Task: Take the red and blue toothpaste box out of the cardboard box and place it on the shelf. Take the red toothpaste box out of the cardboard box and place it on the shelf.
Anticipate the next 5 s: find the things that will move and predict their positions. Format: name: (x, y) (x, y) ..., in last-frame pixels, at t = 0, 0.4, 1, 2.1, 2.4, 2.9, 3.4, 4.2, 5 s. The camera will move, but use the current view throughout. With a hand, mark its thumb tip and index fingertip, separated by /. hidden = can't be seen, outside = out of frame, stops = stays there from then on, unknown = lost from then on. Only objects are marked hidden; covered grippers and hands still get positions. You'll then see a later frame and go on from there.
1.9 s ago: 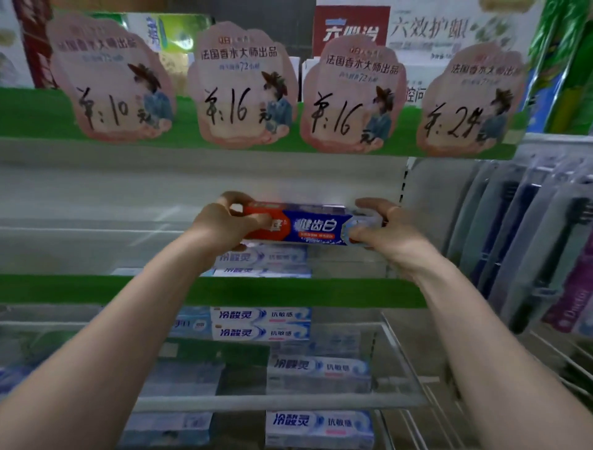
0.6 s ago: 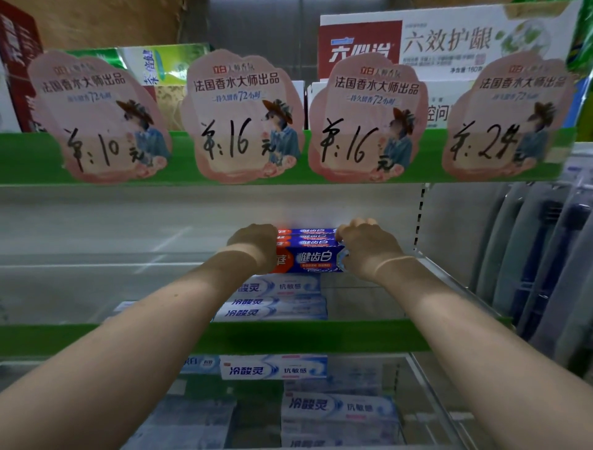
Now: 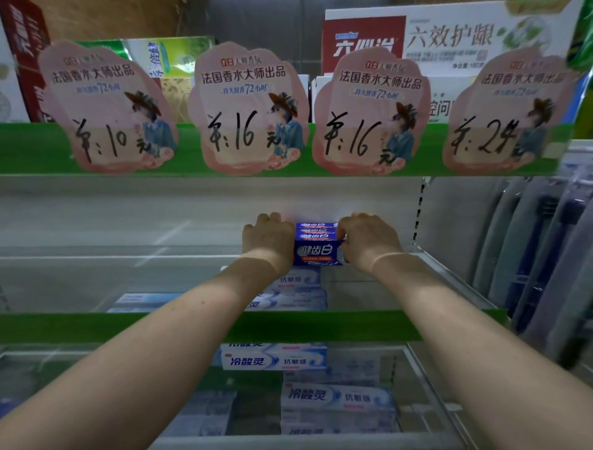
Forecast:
left hand: (289, 248)/(288, 225) (295, 216)/(299, 211) (145, 350)/(139, 344) unknown
right hand: (341, 243)/(340, 227) (314, 211)/(306, 208) (153, 382)/(132, 400) unknown

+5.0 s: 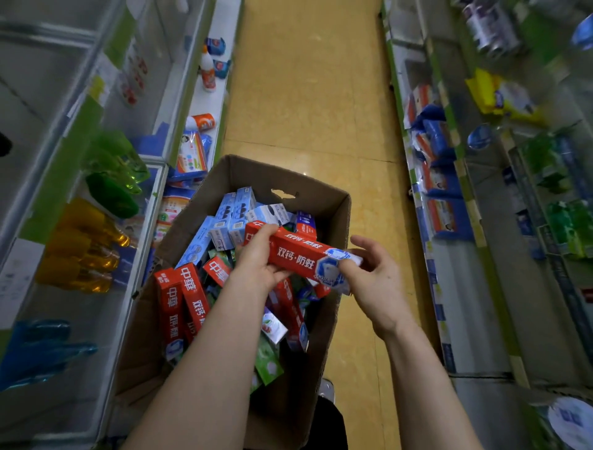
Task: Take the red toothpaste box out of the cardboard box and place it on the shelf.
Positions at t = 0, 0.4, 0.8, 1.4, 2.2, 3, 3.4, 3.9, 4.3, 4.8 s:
red toothpaste box: (301, 255) (330, 226) (559, 264) hidden hidden hidden hidden hidden hidden hidden
left hand: (285, 227)/(270, 238) (311, 188)/(286, 200) (539, 193)/(449, 183) unknown
right hand: (341, 256)/(349, 234) (405, 238)/(412, 220) outside unknown

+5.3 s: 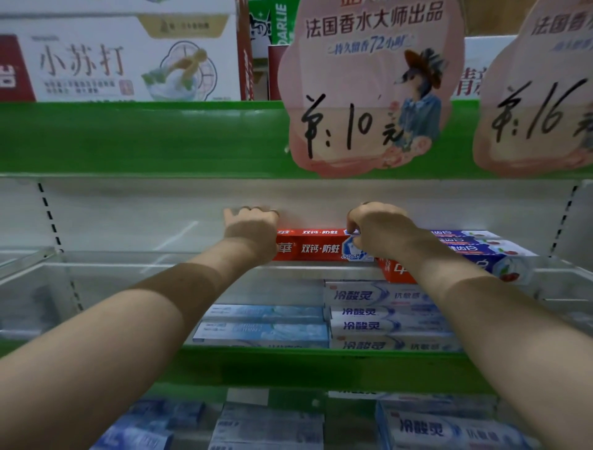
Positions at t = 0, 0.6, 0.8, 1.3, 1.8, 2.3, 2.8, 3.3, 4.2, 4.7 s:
left hand: (271, 235)/(268, 221) (278, 234)/(271, 217) (269, 207)/(272, 202) (100, 297)/(85, 279) unknown
right hand: (355, 237)/(352, 228) (328, 229)/(324, 225) (285, 213)/(279, 220) (105, 296)/(88, 304) unknown

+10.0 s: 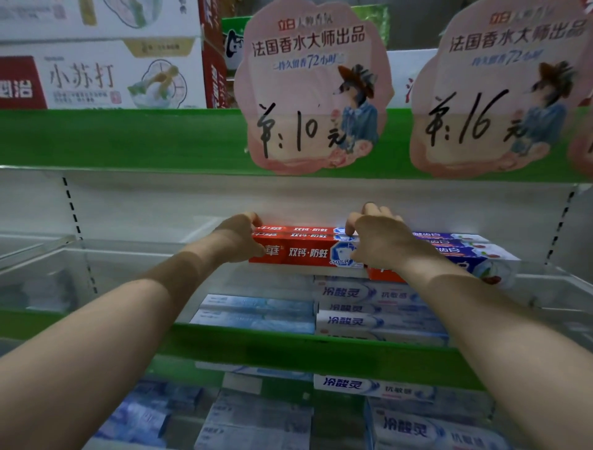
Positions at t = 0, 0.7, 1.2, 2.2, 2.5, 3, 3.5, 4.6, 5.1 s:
left hand: (263, 251)/(262, 224) (280, 227)/(277, 213) (120, 275)/(95, 261) unknown
right hand: (356, 246)/(348, 228) (322, 224)/(317, 211) (185, 279)/(169, 281) unknown

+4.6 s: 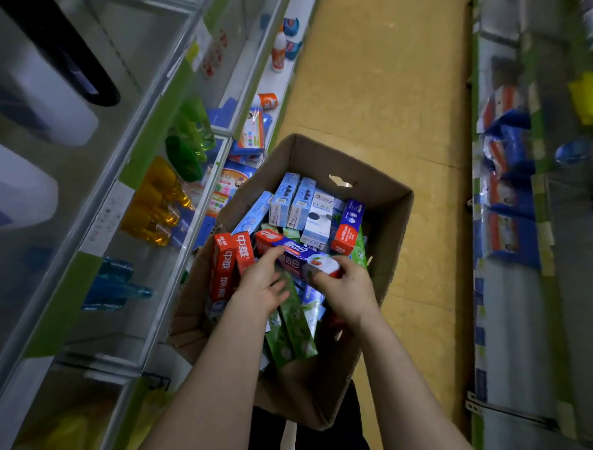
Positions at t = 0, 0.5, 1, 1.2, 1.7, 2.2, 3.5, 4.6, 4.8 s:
red and blue toothpaste box: (298, 257) (350, 202) outside outside hidden hidden hidden hidden hidden
left hand: (289, 249)/(281, 258) (305, 166)/(288, 166) outside/(559, 142) outside unknown
right hand: (307, 268)/(314, 267) (410, 225)/(426, 202) outside unknown

